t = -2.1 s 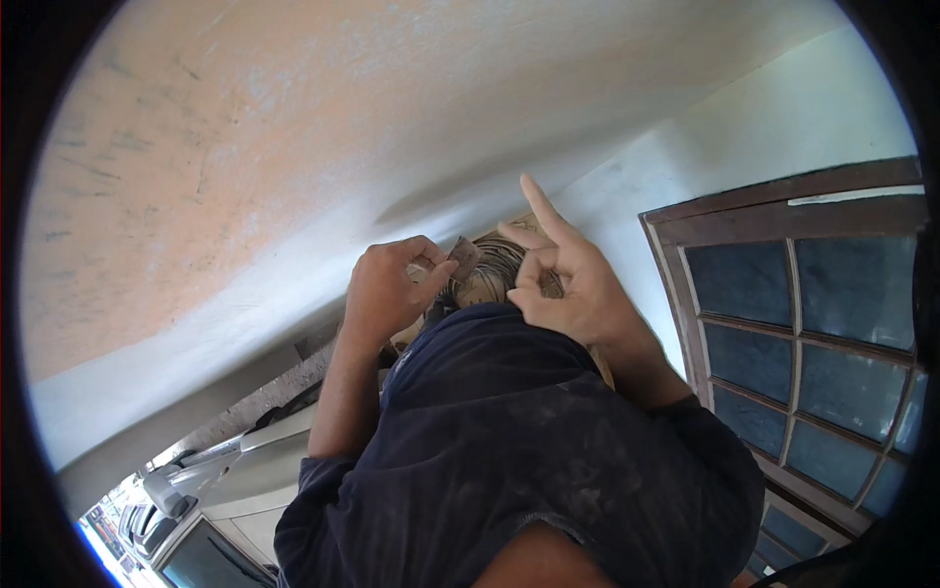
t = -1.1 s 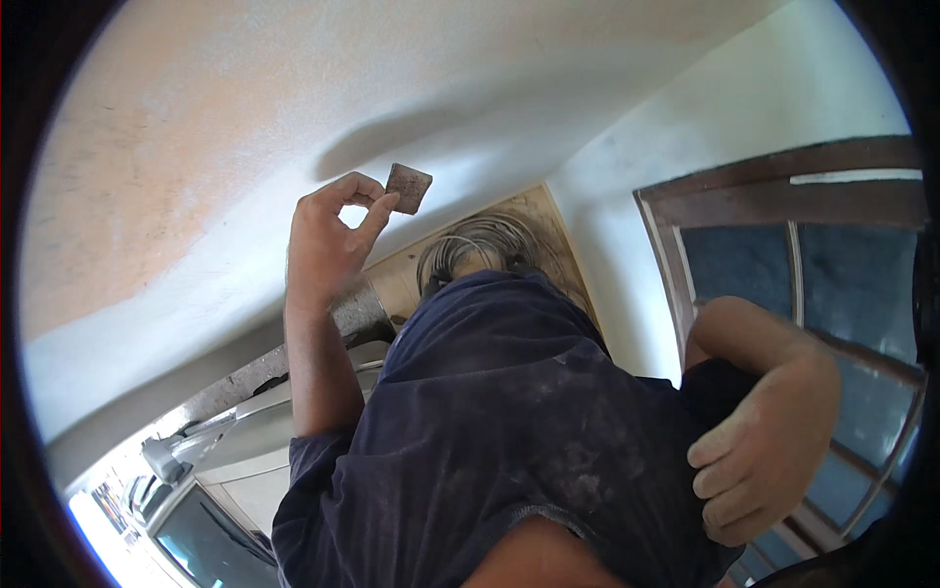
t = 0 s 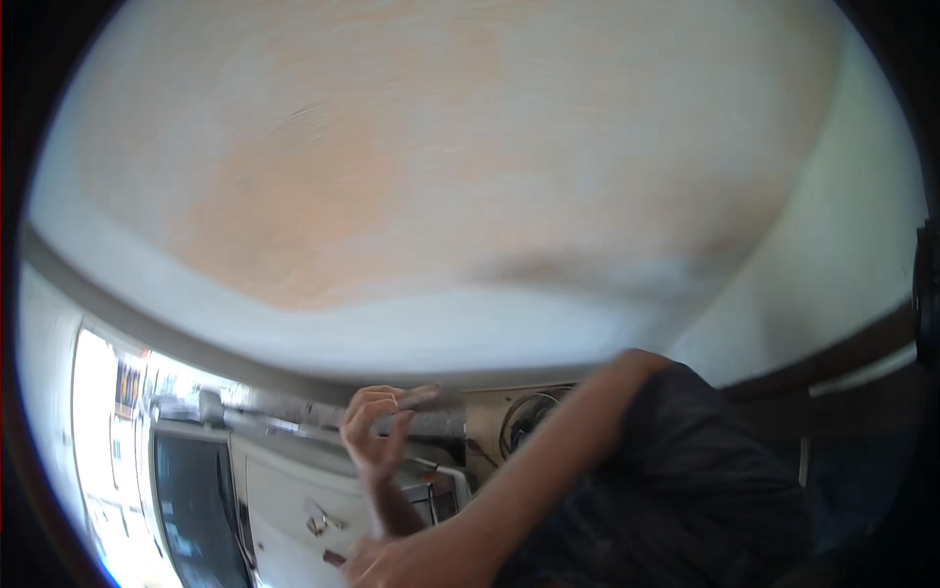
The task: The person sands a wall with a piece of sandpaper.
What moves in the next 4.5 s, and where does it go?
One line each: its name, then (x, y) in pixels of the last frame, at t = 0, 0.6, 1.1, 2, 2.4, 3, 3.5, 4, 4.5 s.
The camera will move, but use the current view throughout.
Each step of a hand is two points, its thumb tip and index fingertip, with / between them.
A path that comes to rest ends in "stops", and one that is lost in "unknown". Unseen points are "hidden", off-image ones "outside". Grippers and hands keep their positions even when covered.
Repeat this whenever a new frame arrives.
small folded piece of brown sandpaper: (419, 397) (501, 385) (441, 344) (87, 169) (85, 158) (69, 161) hidden hidden hidden
left hand: (413, 407)/(401, 408) (497, 396)/(481, 393) (452, 339)/(449, 322) (101, 158)/(85, 160) (124, 141)/(81, 144) (93, 141)/(69, 146) unknown
right hand: outside (515, 379)/(510, 370) (517, 342)/(519, 338) (515, 107)/(572, 10) (518, 93)/(596, 3) unknown

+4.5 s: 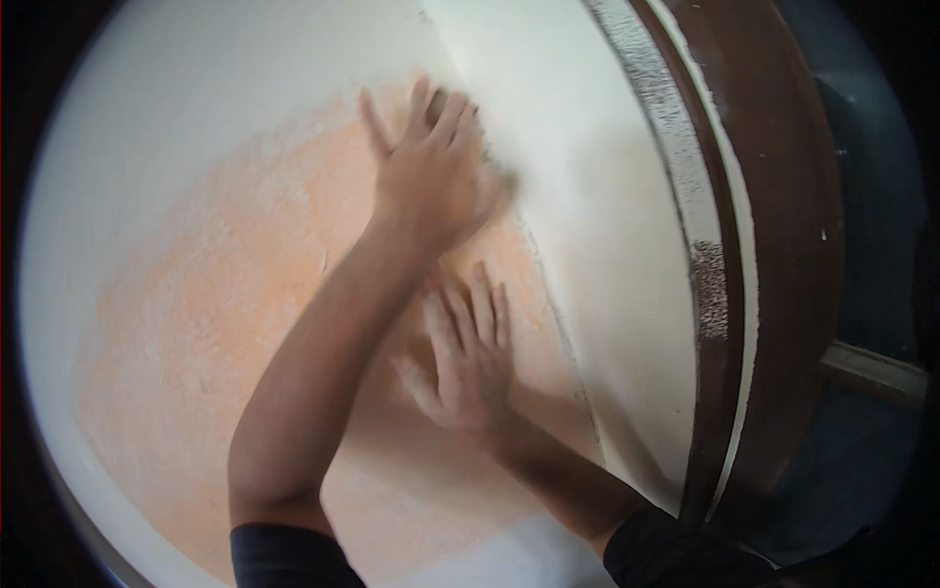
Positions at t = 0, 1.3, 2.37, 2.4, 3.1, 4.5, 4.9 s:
small folded piece of brown sandpaper: (449, 110) (380, 74) (416, 94) (401, 87) (195, 222) (89, 386) (150, 415)
left hand: (464, 152)/(450, 98) (417, 108)/(400, 58) (453, 125)/(415, 68) (445, 122)/(411, 65) (204, 266)/(195, 215) (120, 409)/(90, 377) (180, 458)/(154, 416)
right hand: (398, 362)/(431, 286) (376, 379)/(403, 296) (389, 362)/(417, 288) (390, 361)/(418, 288) (402, 357)/(425, 290) (300, 338)/(333, 281) (204, 333)/(208, 253)

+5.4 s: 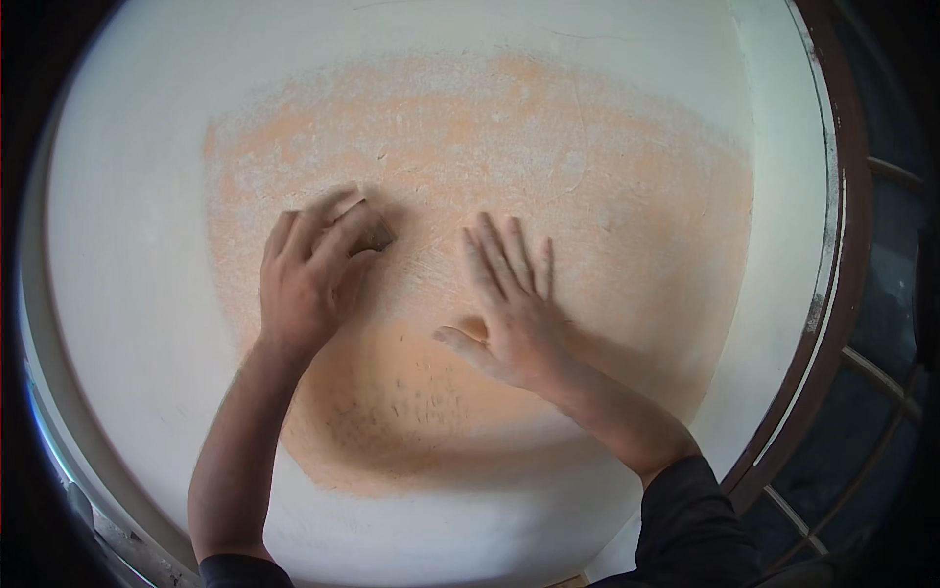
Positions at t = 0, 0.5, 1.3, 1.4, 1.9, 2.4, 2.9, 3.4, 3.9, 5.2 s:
small folded piece of brown sandpaper: (361, 218) (438, 415) (556, 501) (545, 519) (534, 543) (516, 559) (474, 543) (466, 543) (476, 551) (649, 403)
left hand: (363, 254)/(375, 208) (406, 409)/(401, 411) (540, 515)/(535, 512) (532, 523)/(527, 523) (522, 548)/(517, 554) (509, 560)/(504, 565) (462, 542)/(455, 539) (455, 547)/(447, 546) (465, 550)/(455, 551) (634, 442)/(636, 419)
right hand: (436, 335)/(468, 236) (535, 476)/(546, 434) (557, 502)/(550, 465) (558, 515)/(551, 469) (544, 539)/(523, 522) (530, 560)/(506, 562) (487, 548)/(475, 532) (481, 548)/(484, 530) (495, 550)/(491, 553) (647, 407)/(645, 400)

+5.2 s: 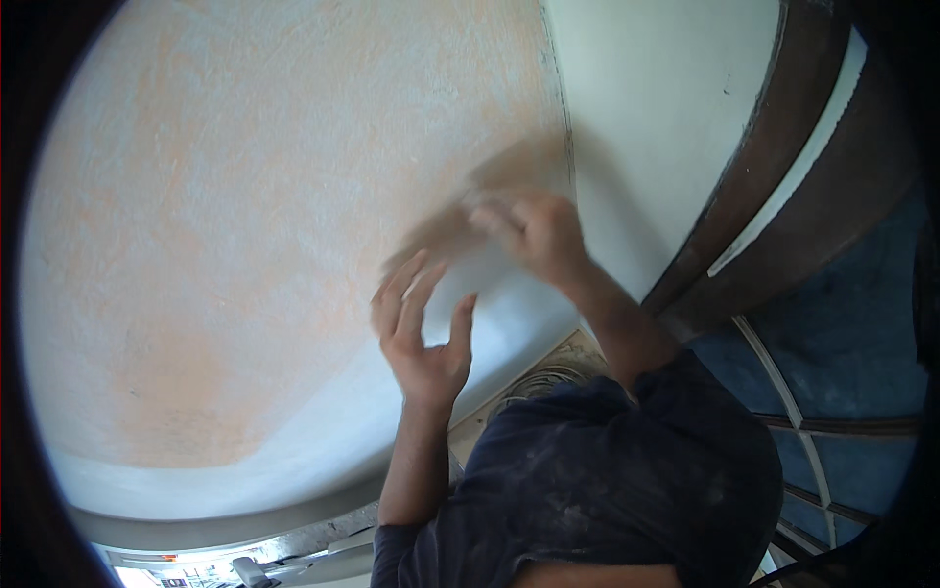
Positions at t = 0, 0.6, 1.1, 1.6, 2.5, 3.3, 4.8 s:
small folded piece of brown sandpaper: (482, 204) (454, 210) (423, 165) (479, 138) (497, 123) (483, 117) (419, 226)
left hand: (461, 295)/(441, 265) (319, 376)/(322, 348) (281, 411)/(272, 385) (254, 419)/(236, 405) (270, 455)/(264, 445) (350, 407)/(351, 392) (358, 391)/(307, 361)
right hand: (476, 218)/(474, 199) (451, 224)/(465, 228) (423, 179)/(421, 167) (477, 139)/(480, 128) (479, 126)/(502, 101) (458, 119)/(472, 117) (366, 235)/(391, 227)

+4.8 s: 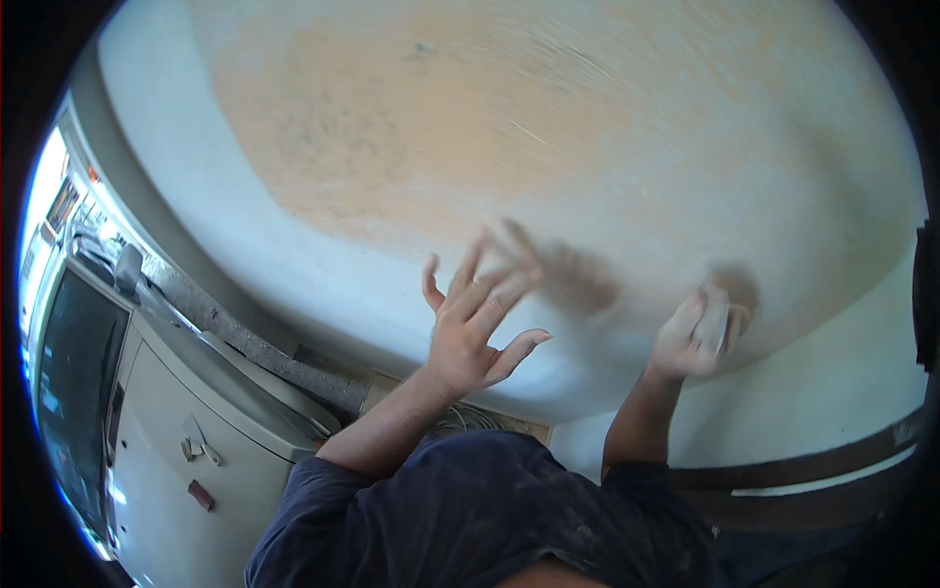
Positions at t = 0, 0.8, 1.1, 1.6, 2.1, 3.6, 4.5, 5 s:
small folded piece of brown sandpaper: (714, 319) (471, 316) (529, 296) (545, 308) (610, 399) (646, 216) hidden hidden
left hand: (548, 343)/(526, 270) (421, 297)/(414, 251) (311, 116)/(267, 67) unknown
right hand: (685, 280)/(692, 293) (457, 323)/(458, 318) (517, 294)/(520, 296) (531, 304)/(526, 303) (604, 398)/(593, 395) (630, 231)/(709, 192) unknown

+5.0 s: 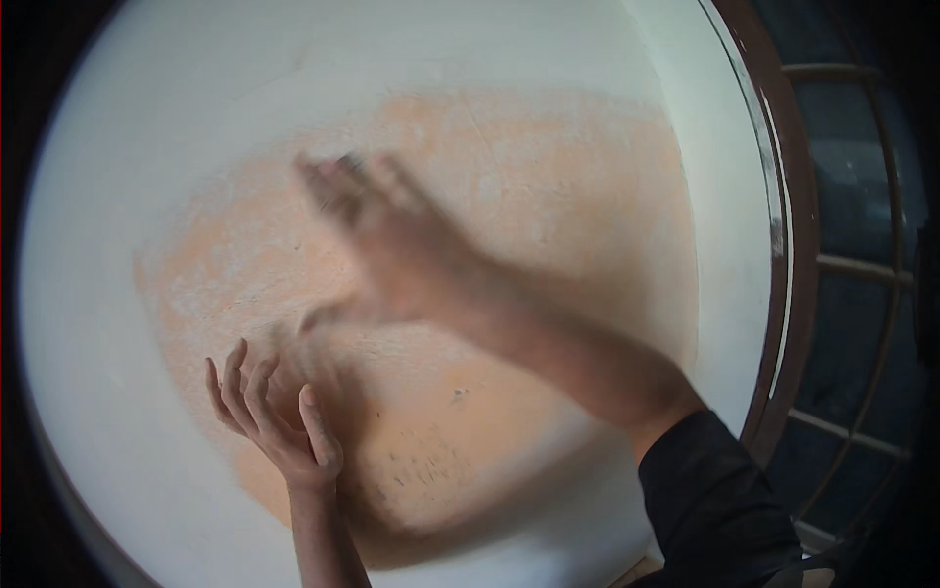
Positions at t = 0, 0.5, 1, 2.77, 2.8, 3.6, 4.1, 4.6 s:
small folded piece of brown sandpaper: (344, 172) (329, 155) (262, 184) (677, 162) (677, 160) (635, 116) (668, 106) (639, 107)
left hand: (300, 386)/(266, 356) (300, 380)/(265, 347) (288, 399)/(251, 361) (306, 388)/(270, 360) (310, 390)/(272, 361) (252, 435)/(216, 407) (450, 357)/(390, 316) (422, 352)/(343, 317)
right hand: (312, 324)/(317, 152) (272, 312)/(278, 143) (254, 321)/(216, 183) (643, 153)/(663, 132) (650, 153)/(672, 136) (620, 156)/(634, 109) (639, 118)/(657, 97) (611, 124)/(622, 92)

